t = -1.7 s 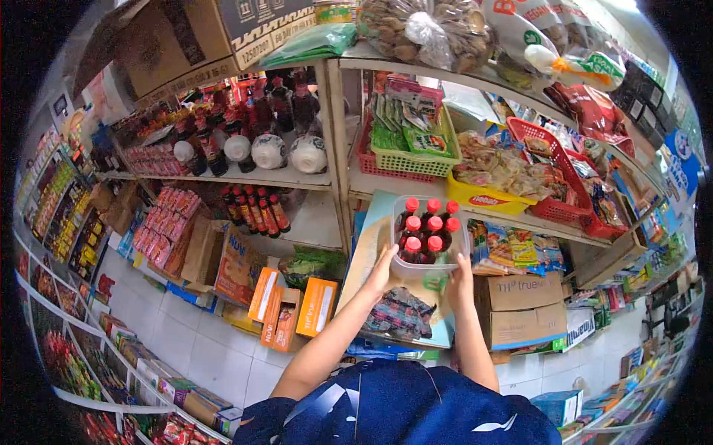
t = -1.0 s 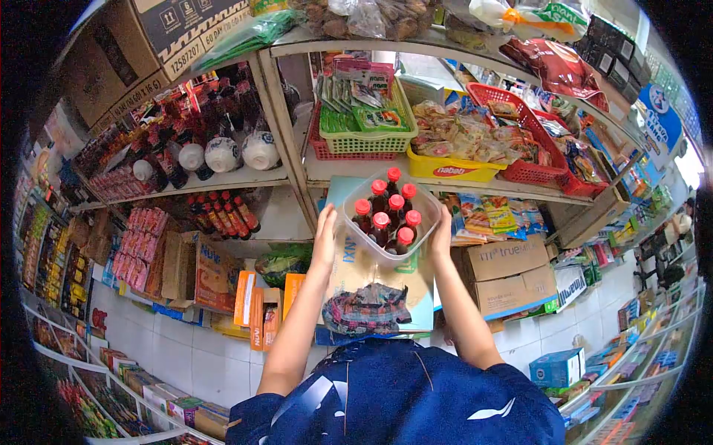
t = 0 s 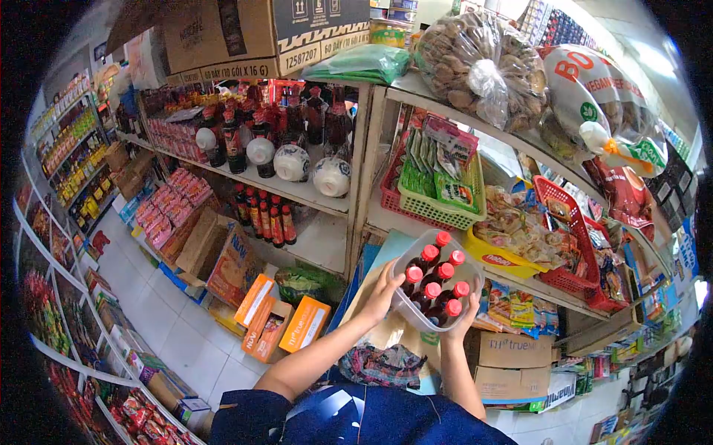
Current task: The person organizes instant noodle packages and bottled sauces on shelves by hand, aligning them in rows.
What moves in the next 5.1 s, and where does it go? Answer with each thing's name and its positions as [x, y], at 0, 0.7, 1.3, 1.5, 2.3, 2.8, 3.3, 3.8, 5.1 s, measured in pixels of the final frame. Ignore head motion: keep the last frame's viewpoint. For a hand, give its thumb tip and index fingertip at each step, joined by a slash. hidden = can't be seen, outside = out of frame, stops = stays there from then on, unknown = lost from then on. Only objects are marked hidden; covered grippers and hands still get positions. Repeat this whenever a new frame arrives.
clear plastic tub of red-capped sauce bottles: [437, 283] [419, 283] [434, 264] [438, 260] [438, 252] stops
dark patterned cleaning cloth: [382, 365] [382, 365] [382, 365] [382, 365] [405, 369] [427, 337] [401, 325] [404, 351] [437, 343]
left hand: [402, 273]/[399, 258] [387, 283]/[383, 263] [416, 279]/[400, 248] [421, 275]/[403, 245] [394, 381]/[409, 364] [414, 343]/[428, 329] [399, 340]/[403, 321] [373, 339]/[375, 312] [369, 340]/[367, 316]
right hand: [473, 295]/[476, 275] [461, 294]/[457, 278] [470, 262]/[463, 247] [472, 259]/[464, 246] [551, 401]/[519, 402] unknown

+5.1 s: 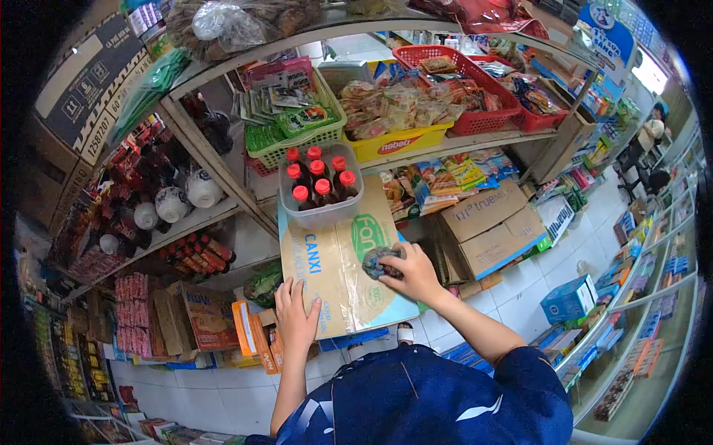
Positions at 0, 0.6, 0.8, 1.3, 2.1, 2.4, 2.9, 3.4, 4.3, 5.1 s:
dark patterned cleaning cloth: [380, 263] [381, 190] [404, 250] [394, 215] [410, 247] [308, 265] [294, 274] [273, 204] [305, 327] [403, 355]
left hand: [317, 302]/[300, 283] [318, 301]/[302, 282] [318, 301]/[303, 282] [318, 300]/[302, 282] [316, 301]/[298, 283] [304, 305]/[282, 285] [301, 280]/[281, 263] [272, 208]/[266, 199] [306, 329]/[300, 319] [403, 371]/[402, 348]
right hand: [384, 277]/[383, 259] [380, 200]/[386, 186] [401, 258]/[404, 248] [391, 227]/[393, 217] [408, 264]/[411, 249] [311, 282]/[310, 252] [336, 318]/[333, 293] [323, 329]/[321, 305] [325, 324]/[322, 305] [442, 337]/[436, 324]

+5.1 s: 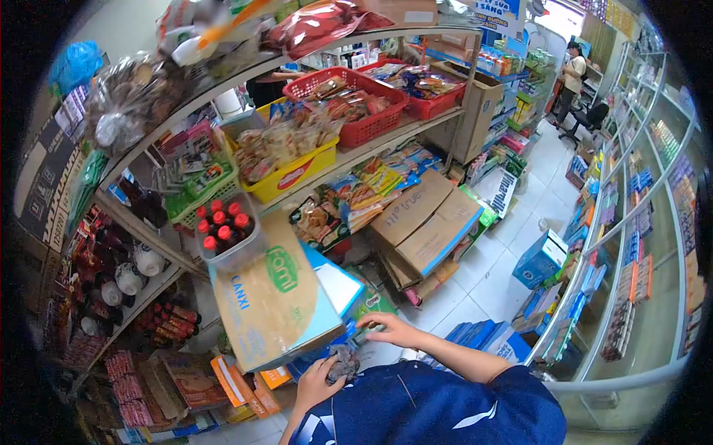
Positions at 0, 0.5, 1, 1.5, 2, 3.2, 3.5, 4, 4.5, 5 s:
dark patterned cleaning cloth: [342, 364] [479, 301] [504, 287] [517, 208] [495, 186] [551, 167] [539, 136] [540, 107] [530, 104] [528, 121]
left hand: [345, 378]/[336, 357] [480, 319]/[474, 282] [485, 277]/[485, 271] [508, 204]/[508, 204] [488, 186]/[487, 185] [548, 167]/[543, 163] [537, 137]/[532, 134] [538, 111]/[533, 106] [529, 102]/[520, 96] [527, 117]/[517, 116]
right hand: [365, 338]/[357, 327] [470, 301]/[468, 289] [522, 296]/[532, 284] [646, 155]/[645, 175] [626, 103]/[623, 120] [653, 165]/[651, 168] [635, 123]/[632, 127] [546, 107]/[538, 100] [564, 70]/[557, 72] [595, 66]/[593, 63]

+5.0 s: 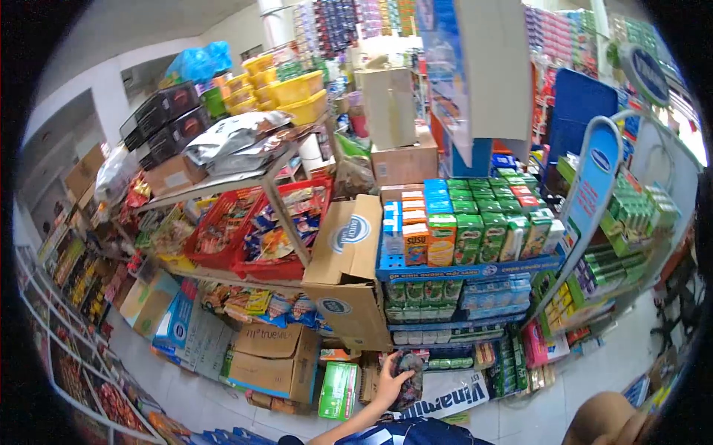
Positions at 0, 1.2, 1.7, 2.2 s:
dark patterned cleaning cloth: [409, 376] [467, 370] [434, 327] [407, 292]
left hand: [414, 371]/[401, 354] [459, 376]/[457, 342] unknown

